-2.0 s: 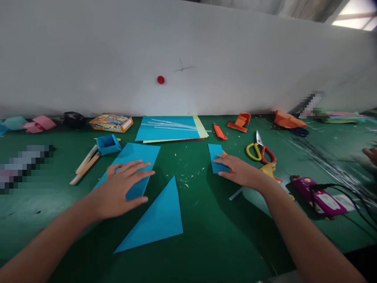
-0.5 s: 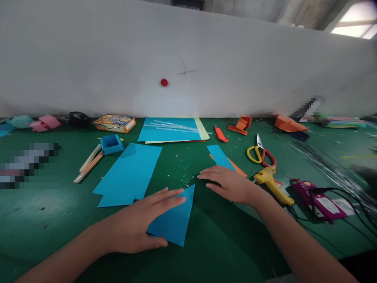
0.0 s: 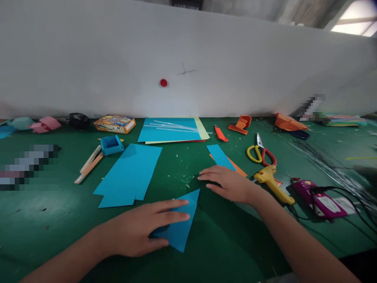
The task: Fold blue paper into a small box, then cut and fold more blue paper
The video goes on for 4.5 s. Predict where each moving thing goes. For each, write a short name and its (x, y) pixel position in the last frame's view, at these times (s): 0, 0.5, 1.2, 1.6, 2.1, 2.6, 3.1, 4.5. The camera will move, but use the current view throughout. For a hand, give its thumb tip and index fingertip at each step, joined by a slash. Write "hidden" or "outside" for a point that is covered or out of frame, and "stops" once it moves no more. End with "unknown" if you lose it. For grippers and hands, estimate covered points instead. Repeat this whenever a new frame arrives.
blue folding paper square: (178, 221) (178, 206) (178, 199) (180, 193) (182, 187) (182, 187) (182, 188) (180, 190)
left hand: (163, 245)/(188, 216) (166, 221)/(180, 197) (165, 207)/(173, 180) (164, 207)/(173, 177) (161, 201)/(180, 193) (164, 202)/(181, 196) (165, 203)/(180, 194) (171, 209)/(174, 211)
right hand: (207, 185)/(197, 180) (207, 186)/(196, 179) (201, 182)/(198, 184) (205, 179)/(205, 184) (207, 179)/(210, 186) (205, 181)/(199, 171) (196, 197)/(185, 189) (193, 206)/(189, 207)

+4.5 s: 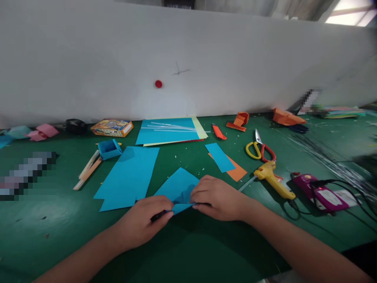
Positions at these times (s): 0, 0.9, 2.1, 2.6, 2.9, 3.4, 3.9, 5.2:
left hand: (171, 211)/(174, 213) (166, 203)/(175, 185) (170, 216)/(190, 203) (171, 213)/(187, 199) (171, 213)/(187, 199) (171, 213)/(186, 199) (167, 209)/(184, 197) (159, 208)/(171, 208)
right hand: (193, 207)/(190, 208) (195, 186)/(208, 193) (189, 198)/(182, 184) (189, 204)/(182, 181) stops

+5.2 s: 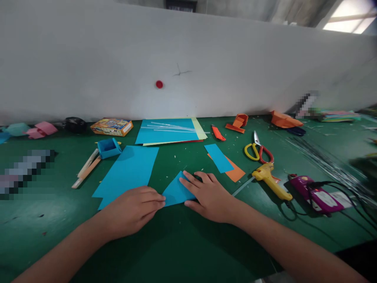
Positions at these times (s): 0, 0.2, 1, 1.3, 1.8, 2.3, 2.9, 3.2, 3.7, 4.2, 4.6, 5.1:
left hand: (157, 207)/(169, 207) (154, 210)/(161, 213) (149, 209)/(156, 208) (145, 203)/(158, 210) (139, 211)/(160, 216) (144, 210)/(157, 218) (152, 212)/(162, 213) (152, 211)/(167, 211) (154, 211)/(168, 210) (151, 213)/(167, 211) (151, 214)/(171, 207) (154, 213)/(172, 208)

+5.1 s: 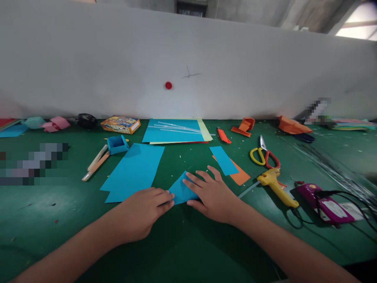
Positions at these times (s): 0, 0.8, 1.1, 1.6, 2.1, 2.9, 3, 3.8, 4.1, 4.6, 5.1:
left hand: (158, 210)/(176, 207) (156, 210)/(173, 206) (154, 210)/(174, 207) (152, 208)/(175, 206) (153, 208)/(175, 207) (156, 209)/(176, 207) (156, 209)/(177, 206) (167, 199)/(177, 176) (167, 198)/(177, 176) (166, 197)/(177, 178) (168, 201)/(181, 189)
right hand: (187, 203)/(182, 182) (182, 232)/(173, 203) (189, 216)/(177, 204) (221, 205)/(209, 199) (226, 203)/(215, 200) (229, 202)/(227, 206) (228, 201)/(229, 208) (201, 197)/(190, 178) (201, 200)/(191, 177) (203, 196)/(192, 171) (205, 194)/(190, 177)

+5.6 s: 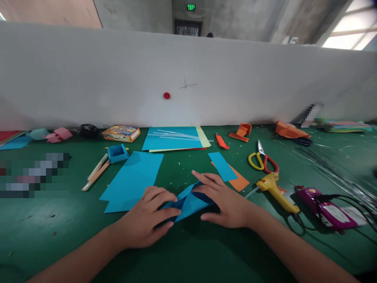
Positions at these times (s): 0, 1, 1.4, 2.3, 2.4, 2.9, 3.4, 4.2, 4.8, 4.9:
blue folding paper square: (188, 203) (190, 203) (190, 205) (189, 200) (189, 200) (186, 196) (186, 194) (185, 192) (186, 193) (186, 196)
left hand: (169, 218)/(181, 213) (169, 208)/(179, 198) (169, 208)/(178, 199) (169, 207)/(175, 199) (168, 206)/(175, 198) (165, 200)/(170, 192) (165, 199)/(169, 192) (170, 208)/(176, 204) (171, 220)/(182, 212) (173, 227)/(184, 218)
right hand: (201, 220)/(192, 192) (212, 210)/(196, 205) (212, 212)/(196, 206) (214, 196)/(204, 192) (213, 196)/(204, 192) (207, 210)/(198, 205) (202, 221)/(196, 220) (201, 214)/(197, 214) (200, 220)/(196, 221) (199, 224)/(195, 225)

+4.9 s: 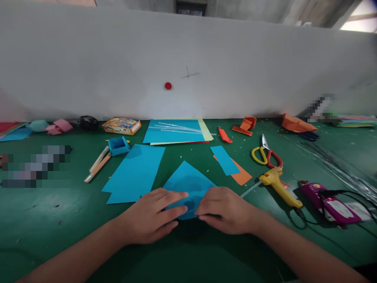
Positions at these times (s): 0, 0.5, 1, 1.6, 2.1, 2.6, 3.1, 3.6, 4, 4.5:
left hand: (174, 219)/(185, 210) (177, 217)/(188, 210) (174, 211)/(182, 206) (176, 214)/(189, 207) (176, 214)/(188, 209) (170, 218)/(185, 218) (170, 215)/(185, 216) (168, 216)/(182, 216) (167, 217)/(184, 215) (153, 214)/(183, 218)
right hand: (200, 216)/(196, 217) (195, 204)/(185, 197) (197, 208)/(189, 206) (198, 208)/(186, 202) (199, 208)/(183, 196) stops

